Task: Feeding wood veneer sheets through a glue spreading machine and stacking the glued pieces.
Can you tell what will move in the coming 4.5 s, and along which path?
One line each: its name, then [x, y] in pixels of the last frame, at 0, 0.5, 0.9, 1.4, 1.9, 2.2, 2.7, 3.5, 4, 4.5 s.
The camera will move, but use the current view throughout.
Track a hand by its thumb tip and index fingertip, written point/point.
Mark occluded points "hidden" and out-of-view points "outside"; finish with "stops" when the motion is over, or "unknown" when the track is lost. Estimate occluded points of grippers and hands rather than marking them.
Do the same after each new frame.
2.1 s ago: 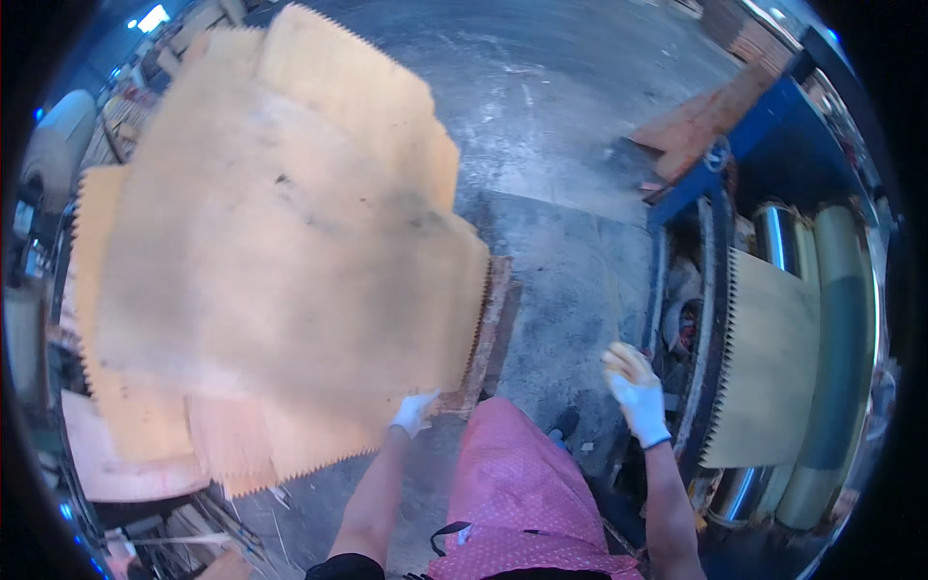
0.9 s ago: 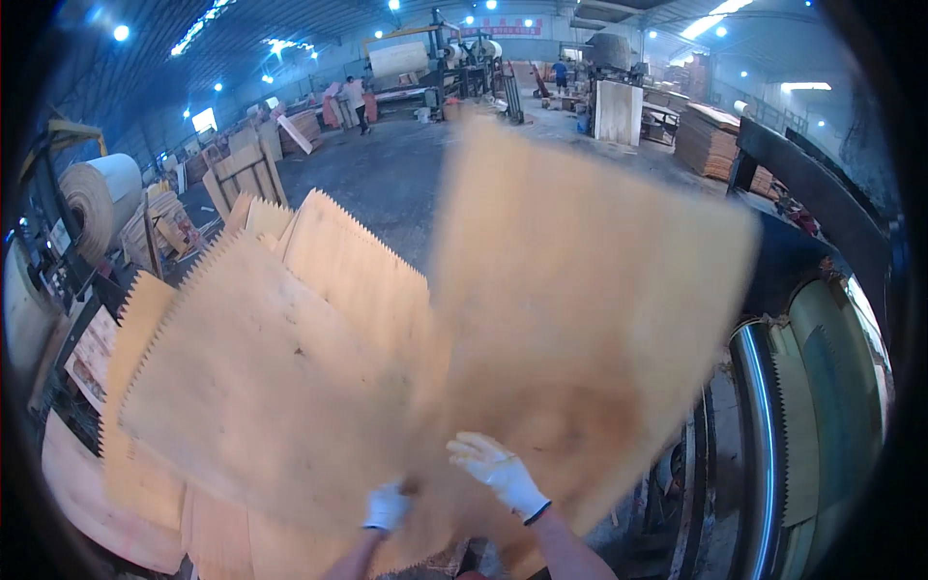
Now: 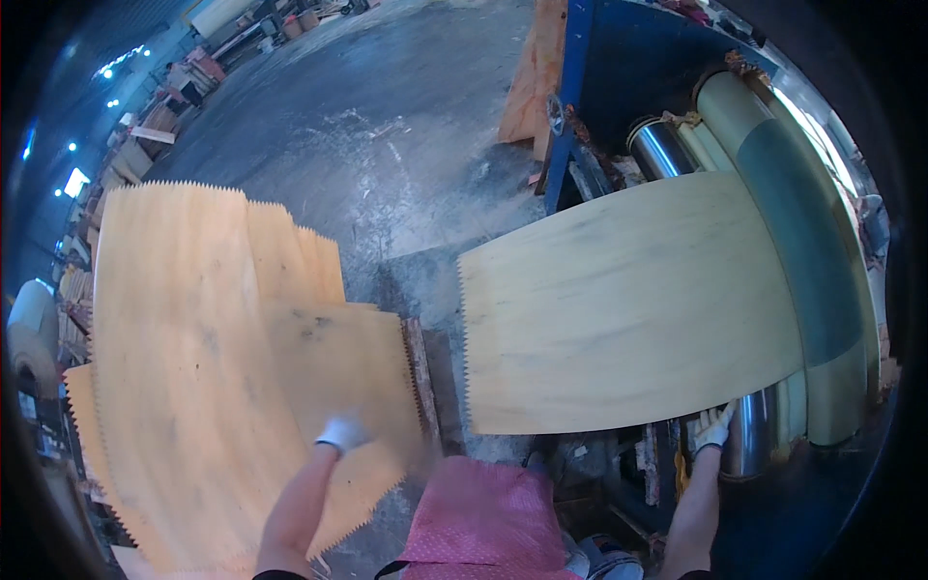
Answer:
serrated wood veneer sheet: [638, 304] [520, 281] [208, 384] [225, 397] [225, 397] [225, 397] [225, 397] [225, 397] hidden hidden
serrated wood veneer sheet: hidden hidden [384, 379] [384, 379] [481, 361] [331, 268] [188, 374] [199, 228] stops
serrated wood veneer sheet: hidden hidden hidden hidden hidden hidden [624, 295] [559, 315] [214, 374] [354, 376]
serrated wood veneer sheet: hidden hidden hidden hidden hidden hidden hidden hidden [595, 316] [620, 313]
left hand: [375, 433]/[358, 413] [477, 426]/[454, 407] [371, 482]/[363, 477] [409, 447]/[393, 435] [498, 418]/[491, 398] [370, 408]/[373, 402] [187, 434]/[165, 414] [478, 422]/[456, 395] [359, 480]/[350, 478] [415, 446]/[403, 444]
right hand: [729, 404]/[715, 408] [481, 365]/[486, 360] [311, 470]/[304, 447] [719, 403]/[722, 397] [598, 393]/[605, 376] [352, 356]/[355, 343] [602, 381]/[604, 370] [537, 363]/[535, 349] [327, 456]/[320, 436] [733, 398]/[725, 398]

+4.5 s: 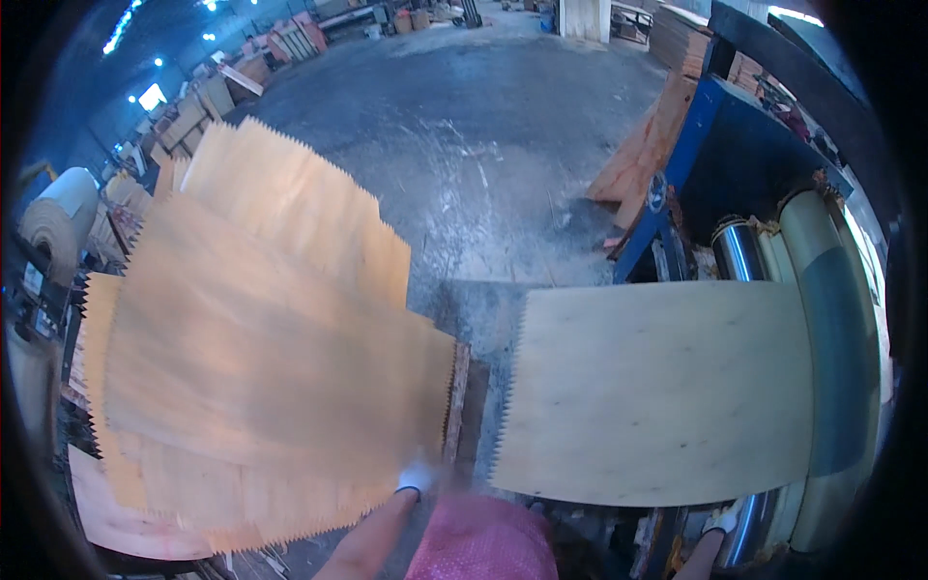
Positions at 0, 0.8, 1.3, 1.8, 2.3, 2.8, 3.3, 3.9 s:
serrated wood veneer sheet: [667, 391] [408, 248] [241, 308] [263, 184] stops
serrated wood veneer sheet: hidden [785, 374] [785, 374] [692, 384] [580, 321] [259, 343] [274, 354] [274, 354]
serrated wood veneer sheet: hidden hidden hidden hidden [766, 402] [766, 402] [664, 400] [485, 236]
left hand: [440, 468]/[425, 462] [296, 398]/[288, 389] [221, 392]/[205, 362] [464, 475]/[458, 433] [490, 465]/[469, 441] [371, 484]/[367, 479] [453, 460]/[433, 443] [375, 421]/[365, 403]
right hand: [740, 492]/[732, 491] [415, 386]/[416, 366] [667, 468]/[668, 457] [735, 485]/[718, 477] [492, 410]/[500, 415] [490, 426]/[492, 408] [716, 493]/[698, 489] [413, 377]/[419, 358]

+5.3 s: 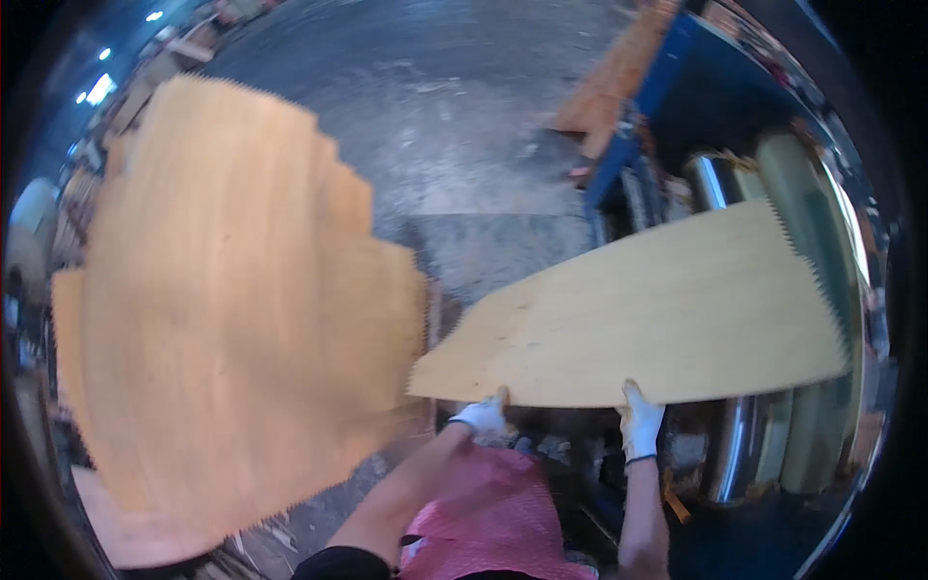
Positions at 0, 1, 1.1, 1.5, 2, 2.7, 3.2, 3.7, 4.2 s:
serrated wood veneer sheet: [645, 319] [207, 320] [207, 320] [207, 320] [207, 320] [207, 320] [207, 320] hidden hidden
serrated wood veneer sheet: hidden [630, 309] [630, 309] [603, 317] [238, 229] [205, 308] stops
serrated wood veneer sheet: hidden hidden hidden hidden hidden [631, 307] [579, 314] [181, 336] [318, 332]
left hand: [509, 430]/[500, 400] [421, 414]/[407, 407] [444, 410]/[425, 399] [518, 410]/[508, 375] [227, 375]/[214, 371] [338, 386]/[331, 376] [492, 401]/[469, 371] [340, 453]/[337, 449] [424, 404]/[403, 379]
right hand: [629, 383]/[633, 372] [702, 419]/[707, 413] [721, 422]/[717, 418] [612, 385]/[617, 371] [431, 317]/[425, 302] [715, 429]/[711, 424] [557, 339]/[561, 331] [415, 383]/[412, 359] [715, 423]/[705, 414]

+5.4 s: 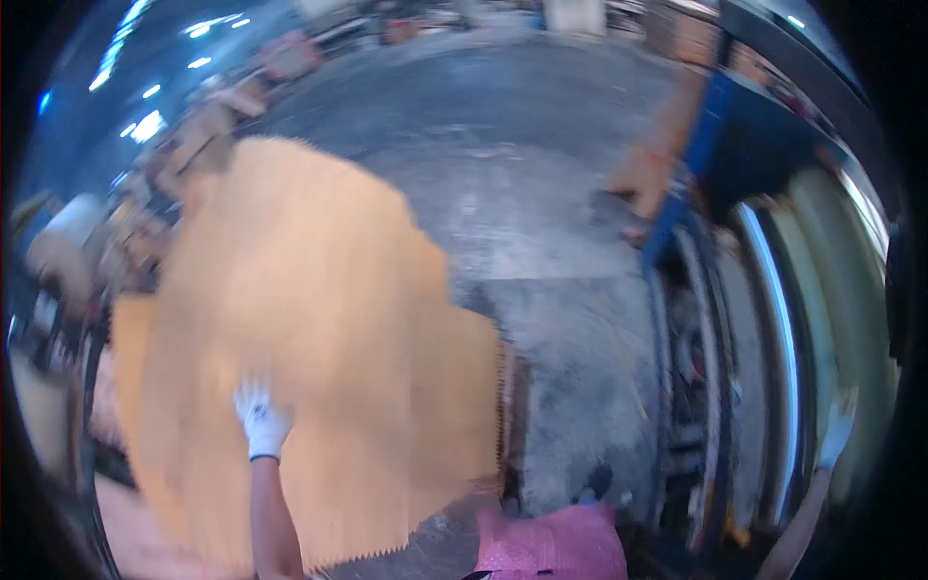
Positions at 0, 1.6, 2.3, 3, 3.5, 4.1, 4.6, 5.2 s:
serrated wood veneer sheet: [297, 348] [297, 379] stops
glue-covered scoop: hidden hidden [844, 221] [782, 395] [887, 256] [814, 157] [831, 245] [765, 474]
left hand: [266, 408]/[246, 381] [534, 388]/[526, 367] [552, 390]/[539, 369] [427, 360]/[416, 340] [571, 309]/[569, 302] [544, 329]/[535, 325] [536, 266]/[528, 264] [550, 348]/[543, 341]

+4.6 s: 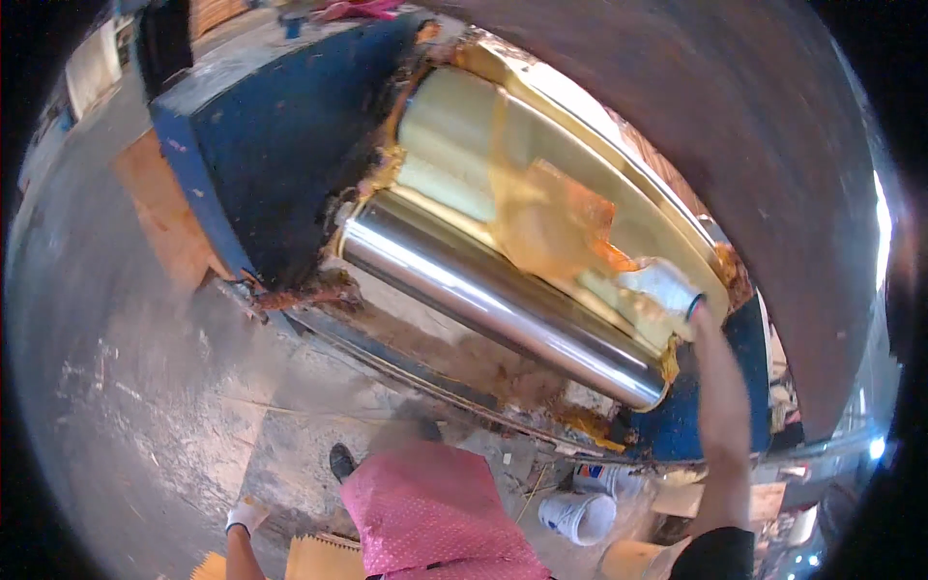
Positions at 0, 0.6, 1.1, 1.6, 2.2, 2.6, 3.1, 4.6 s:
glue-covered scoop: [566, 220] [604, 381] [691, 282] [688, 337] [633, 450] stops
left hand: [267, 510]/[259, 507] [370, 553]/[353, 544] [389, 543]/[377, 533] outside outside outside outside outside
right hand: [633, 262]/[628, 280] [611, 444]/[614, 442] [684, 336]/[688, 331] [659, 369]/[662, 357] [651, 396]/[647, 378] [566, 490]/[564, 479] [591, 486]/[585, 478] [500, 552]/[491, 547]

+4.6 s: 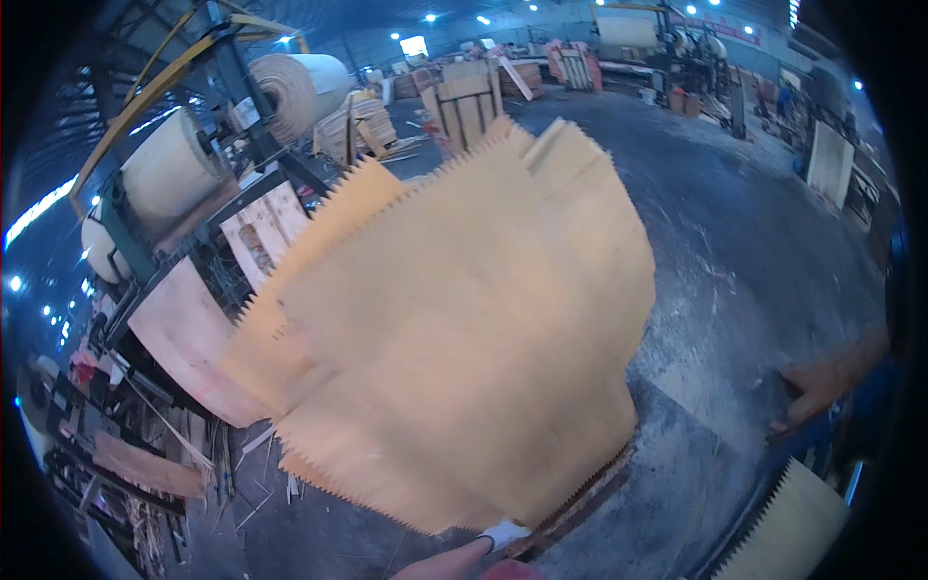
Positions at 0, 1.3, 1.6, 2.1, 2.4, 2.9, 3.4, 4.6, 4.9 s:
serrated wood veneer sheet: [457, 333] [396, 272] [396, 272] [396, 272] [396, 272] hidden hidden hidden hidden
serrated wood veneer sheet: [790, 529] [567, 351] [530, 355] [504, 339] [504, 339] [504, 339] [504, 339] hidden hidden
serrated wood veneer sheet: hidden [796, 551] [796, 551] [762, 564] [785, 499] [498, 332] [695, 498] stops
serrated wood veneer sheet: hidden hidden hidden hidden hidden hidden hidden [616, 329] [564, 300]
left hand: [527, 532]/[522, 525] [461, 363]/[443, 331] [483, 401]/[489, 369] [596, 576]/[610, 546] [617, 557]/[605, 533] [507, 526]/[504, 523] [585, 555]/[592, 525] [433, 314]/[429, 287] [452, 370]/[449, 351]
right hand: outside [716, 532]/[706, 520] unknown

